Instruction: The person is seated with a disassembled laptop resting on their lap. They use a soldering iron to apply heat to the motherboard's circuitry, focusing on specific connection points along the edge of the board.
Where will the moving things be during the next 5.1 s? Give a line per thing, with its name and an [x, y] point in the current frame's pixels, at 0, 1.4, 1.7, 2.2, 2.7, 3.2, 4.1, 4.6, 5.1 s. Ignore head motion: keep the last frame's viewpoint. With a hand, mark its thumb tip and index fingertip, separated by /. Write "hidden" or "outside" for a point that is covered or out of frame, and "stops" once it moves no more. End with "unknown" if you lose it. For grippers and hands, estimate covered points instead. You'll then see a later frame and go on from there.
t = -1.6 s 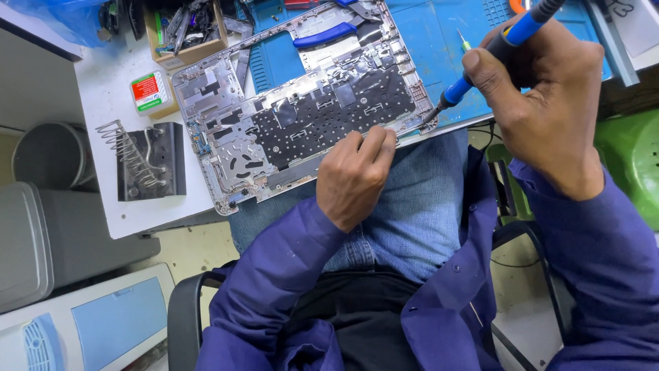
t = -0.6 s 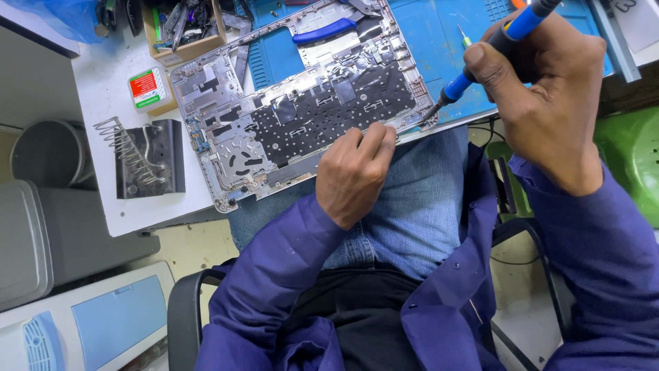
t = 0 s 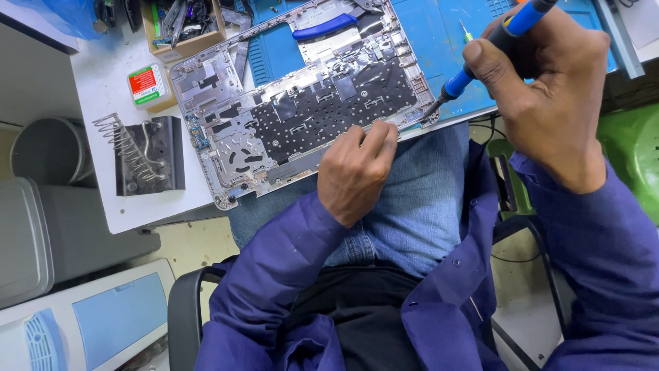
left hand: [377, 129]/[386, 128] [382, 130]/[389, 129] [383, 131]/[391, 128] [383, 130]/[389, 129] [382, 131]/[389, 130] [384, 129]/[389, 129] [381, 129]/[388, 129] [382, 131]/[389, 127] [362, 143]/[387, 128]

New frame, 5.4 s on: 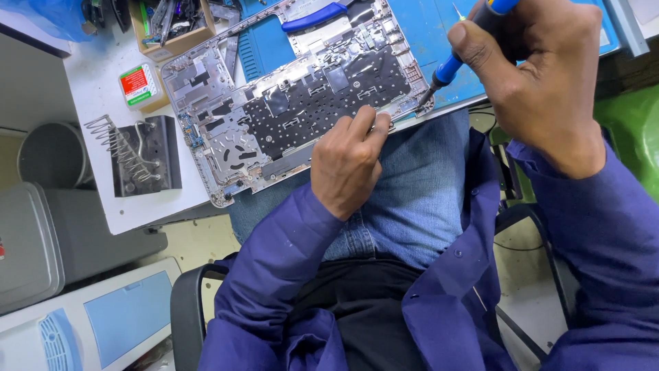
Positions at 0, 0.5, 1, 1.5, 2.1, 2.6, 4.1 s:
left hand: [355, 137]/[378, 121] [355, 133]/[378, 120] [356, 131]/[381, 118] [355, 133]/[380, 118] [356, 130]/[380, 116] [349, 129]/[375, 115] [349, 122]/[377, 113]

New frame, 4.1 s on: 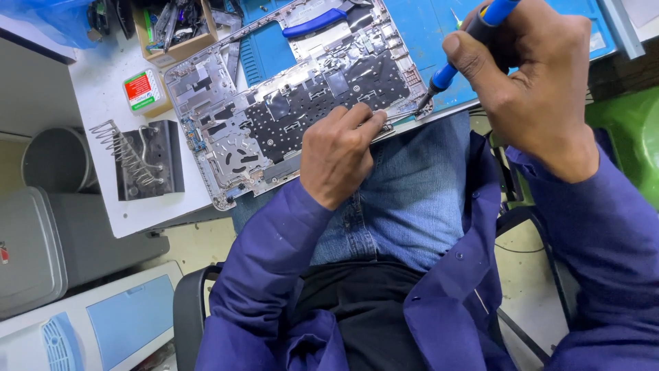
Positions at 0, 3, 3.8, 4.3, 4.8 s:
blue and black soldering iron: [477, 30] [463, 56] [474, 29] [478, 27] [480, 29]
right hand: [447, 31]/[465, 41] [449, 29]/[470, 75] [444, 29]/[468, 40] [448, 32]/[466, 31] [450, 35]/[468, 37]

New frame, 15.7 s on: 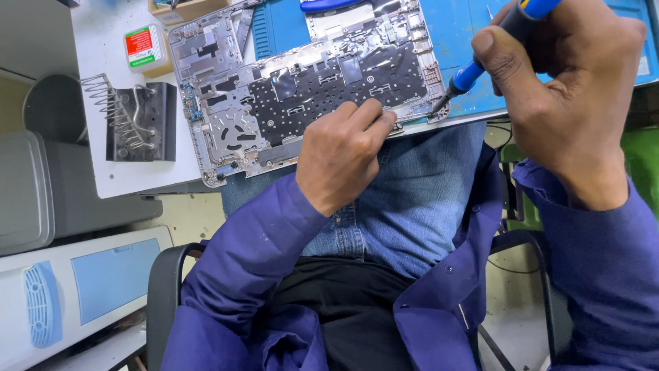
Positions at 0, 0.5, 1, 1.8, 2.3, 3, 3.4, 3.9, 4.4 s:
blue and black soldering iron: [514, 24] [514, 24] [512, 24] [511, 25] [509, 28] stops
left hand: [356, 128]/[384, 122] [357, 123]/[387, 117] [354, 117]/[383, 115] stops

